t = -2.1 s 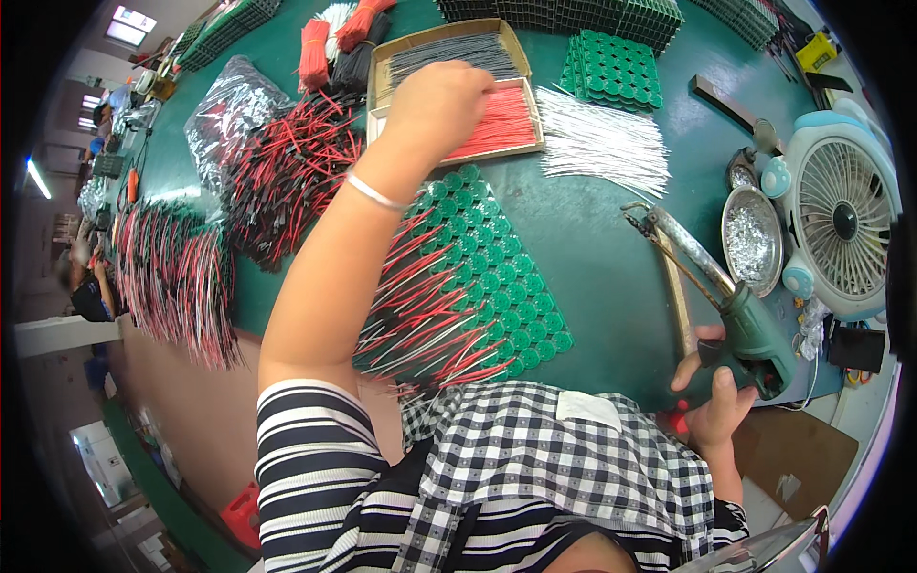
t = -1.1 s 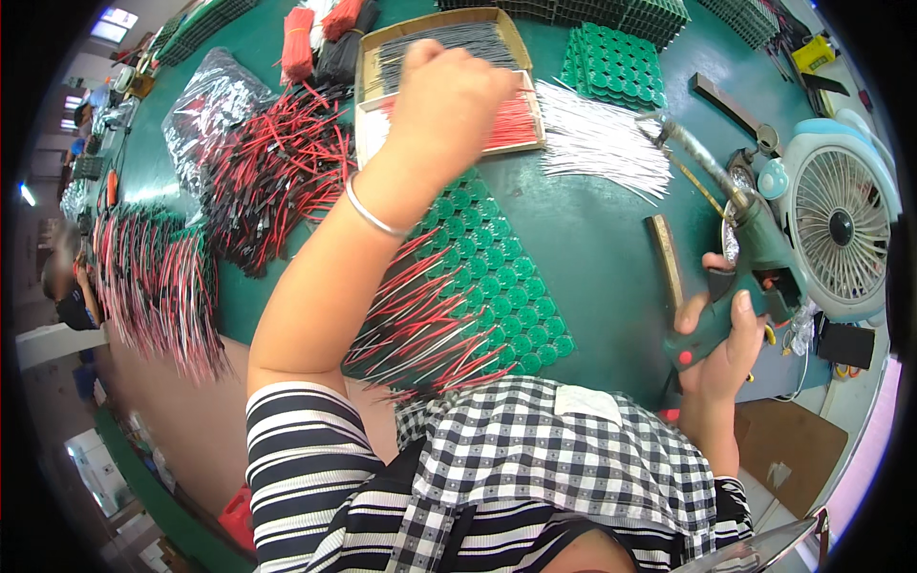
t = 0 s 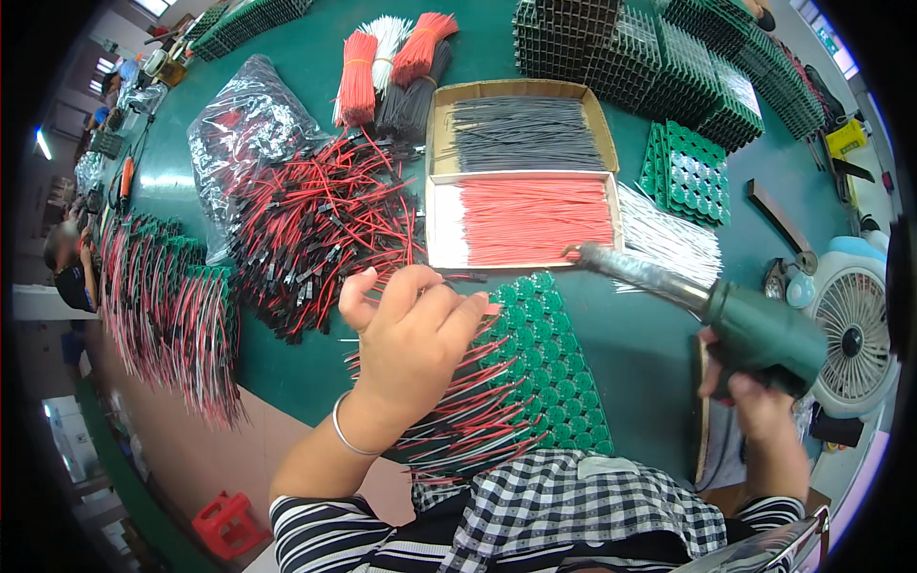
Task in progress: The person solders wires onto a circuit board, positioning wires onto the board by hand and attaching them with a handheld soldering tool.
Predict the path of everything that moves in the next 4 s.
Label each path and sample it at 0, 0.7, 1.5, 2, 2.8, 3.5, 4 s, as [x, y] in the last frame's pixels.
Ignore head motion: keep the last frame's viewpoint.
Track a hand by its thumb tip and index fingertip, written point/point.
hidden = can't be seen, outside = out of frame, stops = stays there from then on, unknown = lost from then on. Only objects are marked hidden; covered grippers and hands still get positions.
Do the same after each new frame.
green soldering gun: [748, 327] [648, 379] [634, 373] [669, 374] [648, 395] [636, 397] [670, 393]
bunch of red wires: [489, 309] [495, 314] [497, 310] [496, 309] [500, 328] stops
left hand: [467, 314]/[474, 304] [482, 319]/[488, 311] [483, 315]/[489, 307] [483, 313]/[489, 309] [485, 335]/[491, 328] stops
right hand: [733, 386]/[718, 326] [624, 429]/[623, 380] [619, 417]/[615, 385] [647, 414]/[640, 390] [625, 436]/[621, 411] [620, 440]/[618, 412] [645, 425]/[637, 405]

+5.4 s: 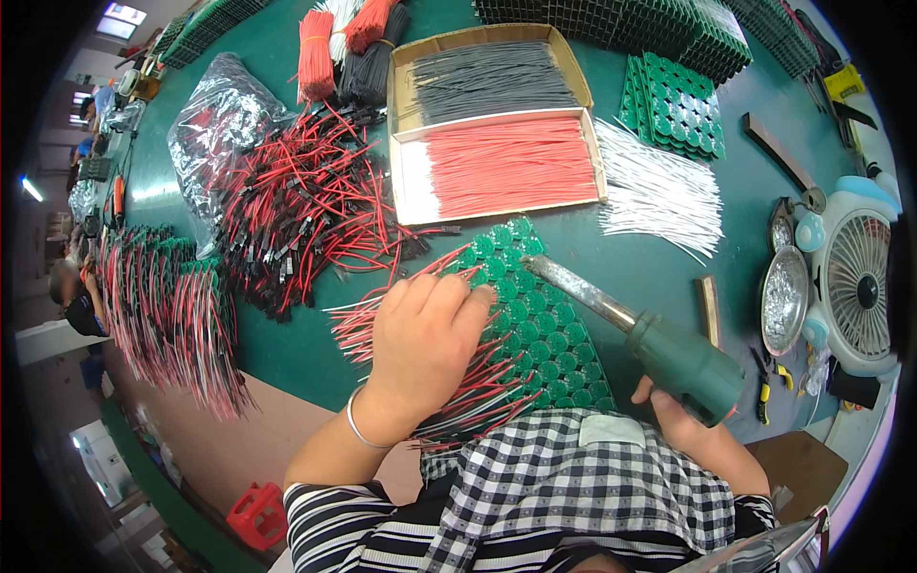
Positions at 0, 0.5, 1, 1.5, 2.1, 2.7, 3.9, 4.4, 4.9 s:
green soldering gun: [671, 358] [655, 372] [643, 369] [654, 364] [643, 374] [639, 373] [648, 382] [665, 373] [658, 387]
bunch of red wires: [491, 298] [501, 312] [501, 309] [499, 308] [508, 323] [510, 323] [516, 338] [515, 336] [525, 351]
left hand: [473, 315]/[484, 295] [482, 332]/[496, 312] [482, 327]/[495, 312] [475, 326]/[490, 311] [491, 338]/[501, 327] [490, 339]/[505, 326] [497, 354]/[510, 343] [497, 352]/[510, 341] [506, 365]/[517, 359]
right hand: [643, 398]/[639, 381] [634, 417]/[630, 391] [627, 408]/[628, 382] [632, 410]/[632, 381] [629, 420]/[630, 387] [625, 419]/[632, 383] [636, 425]/[640, 392] [641, 417]/[642, 392] [644, 429]/[644, 403]

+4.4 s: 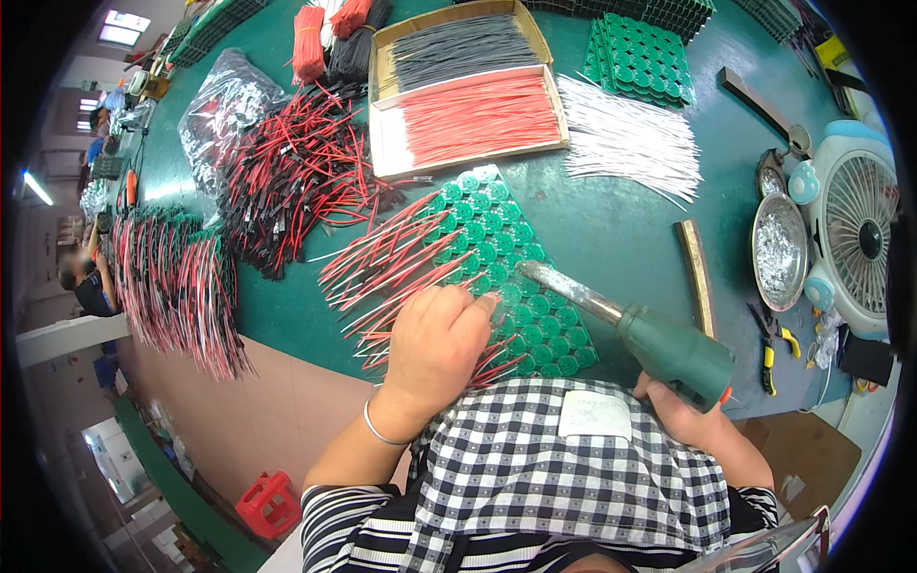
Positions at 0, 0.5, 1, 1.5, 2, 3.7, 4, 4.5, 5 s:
green soldering gun: [662, 347] [656, 362] [648, 362] [647, 360] [675, 349] [670, 366] [656, 366] [641, 365] [662, 355]
bunch of red wires: [496, 299] [505, 315] [504, 314] [502, 310] [503, 310] [502, 311] [509, 322] [506, 315] [504, 311]
left hand: [478, 317]/[489, 303] [487, 331]/[496, 322] [487, 330]/[496, 321] [489, 325]/[498, 316] [486, 324]/[495, 315] [485, 325]/[496, 314] [494, 334]/[503, 326] [495, 326]/[502, 322] [489, 324]/[500, 315]
right hand: [637, 395]/[638, 367] [642, 409]/[641, 380] [637, 410]/[637, 374] [635, 404]/[638, 365] [659, 394]/[648, 348] [653, 403]/[646, 366] [647, 400]/[639, 376] [631, 401]/[633, 371] [641, 391]/[640, 358]

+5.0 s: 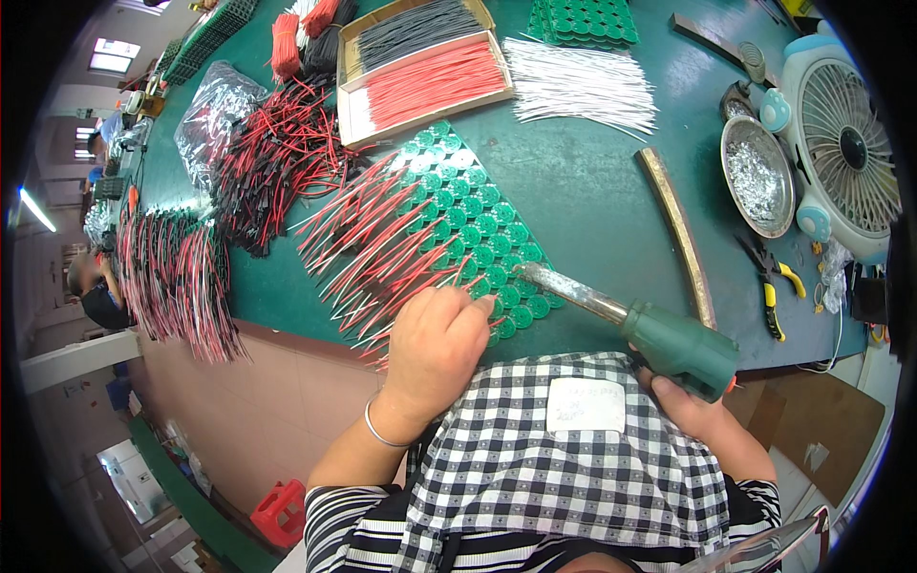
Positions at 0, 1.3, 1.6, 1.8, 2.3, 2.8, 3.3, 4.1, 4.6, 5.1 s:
green soldering gun: [668, 342] [670, 357] [736, 306] [840, 289] hidden [580, 189] [629, 175] hidden hidden hidden
bunch of red wires: [491, 301] [500, 322] [501, 317] hidden hidden hidden hidden hidden hidden hidden
green circuit board panel with wires: [458, 236] [458, 236] [458, 236] [458, 236] [458, 236] [447, 215] [480, 213] [497, 221] stops
bunch of white wires: hidden hidden hidden hidden hidden hidden hidden [580, 77] [611, 64] [622, 74]
left hand: [477, 316]/[487, 305] [490, 336]/[497, 325] [489, 331]/[499, 320] [493, 325]/[497, 311] [403, 160]/[391, 134] [401, 161]/[392, 134] [442, 172]/[423, 149] [573, 90]/[571, 88] [599, 83]/[600, 84] [602, 77]/[605, 75]
right hand: [647, 384]/[644, 348] [652, 397]/[647, 366] [713, 358]/[721, 296] [808, 341]/[821, 278] unknown

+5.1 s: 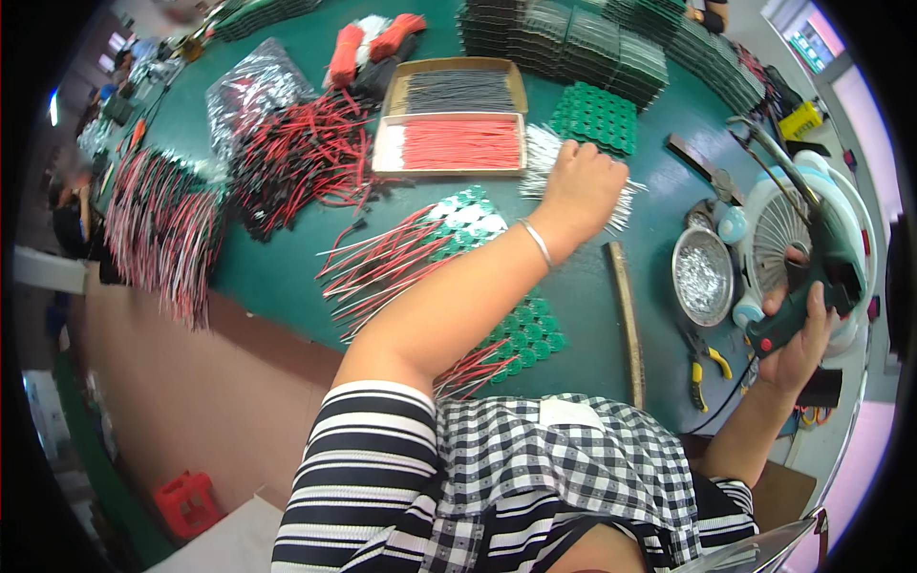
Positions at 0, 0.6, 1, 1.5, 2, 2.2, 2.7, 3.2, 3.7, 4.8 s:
green soldering gun: [831, 244] [793, 249] [809, 252] [736, 158] [615, 163] [613, 189] [611, 190] [528, 205] [711, 206] [595, 309]
bunch of white wires: [626, 186] [633, 166] [606, 93] [596, 261] [561, 312] [561, 310] [568, 331] [552, 325] [402, 259] [383, 247]
left hand: [607, 185]/[611, 183] [614, 169]/[615, 165] [609, 112]/[616, 117] [578, 261]/[583, 262] [555, 324]/[554, 317] [557, 314]/[553, 314] [564, 333]/[561, 341] [545, 335]/[552, 329] [388, 259]/[404, 255] [438, 249]/[441, 244]
right hand: [816, 283]/[814, 247] [780, 283]/[777, 247] [788, 290]/[788, 246] [693, 222]/[699, 169] [587, 234]/[616, 178] [596, 254]/[620, 203] [594, 259]/[616, 194] [545, 272]/[555, 202] [707, 259]/[686, 226] [575, 350]/[569, 324]

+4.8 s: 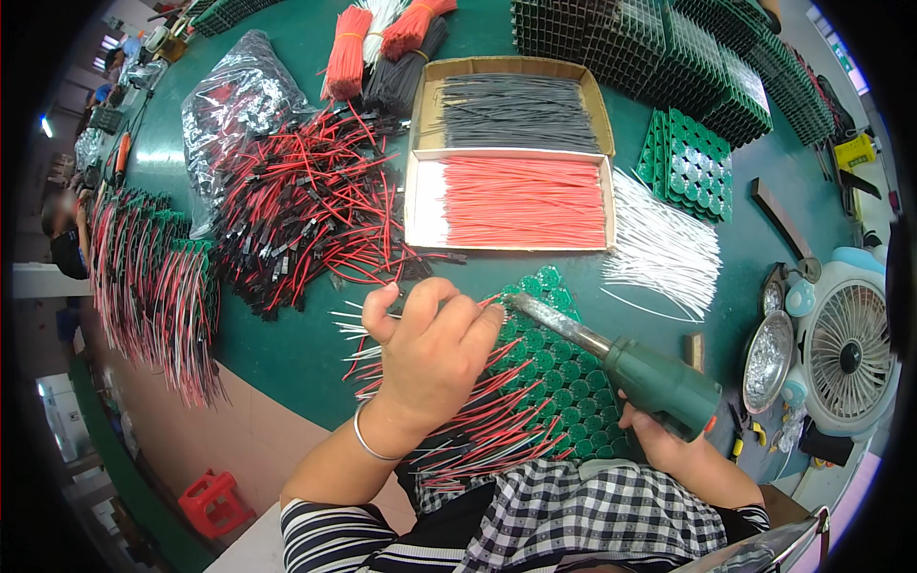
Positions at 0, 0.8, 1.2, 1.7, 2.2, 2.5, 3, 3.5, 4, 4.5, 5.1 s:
green soldering gun: [649, 380] [685, 377] [666, 398] [647, 397] [671, 390] [676, 400] [653, 412] [668, 408] [666, 405] [656, 396] [644, 392]
bunch of white wires: [423, 327] [420, 321] [433, 340] [431, 337] [431, 336] [438, 348] [439, 360] [439, 359] [438, 357] [429, 328] [432, 319]
left hand: [487, 321]/[491, 315] [482, 318]/[488, 314] [493, 342]/[501, 336] [492, 336]/[502, 333] [491, 334]/[500, 331] [497, 351]/[506, 345] [499, 363]/[510, 351] [498, 362]/[509, 351] [497, 356]/[509, 353] [484, 338]/[496, 330] [492, 341]/[503, 330]
right hand: [624, 421]/[621, 394] [657, 421]/[663, 363] [643, 432]/[643, 391] [623, 436]/[624, 408] [646, 429]/[651, 382] [649, 440]/[656, 392] [631, 448]/[629, 423] [637, 448]/[634, 431] [636, 438]/[635, 423] [641, 432]/[639, 393] [622, 432]/[625, 403]

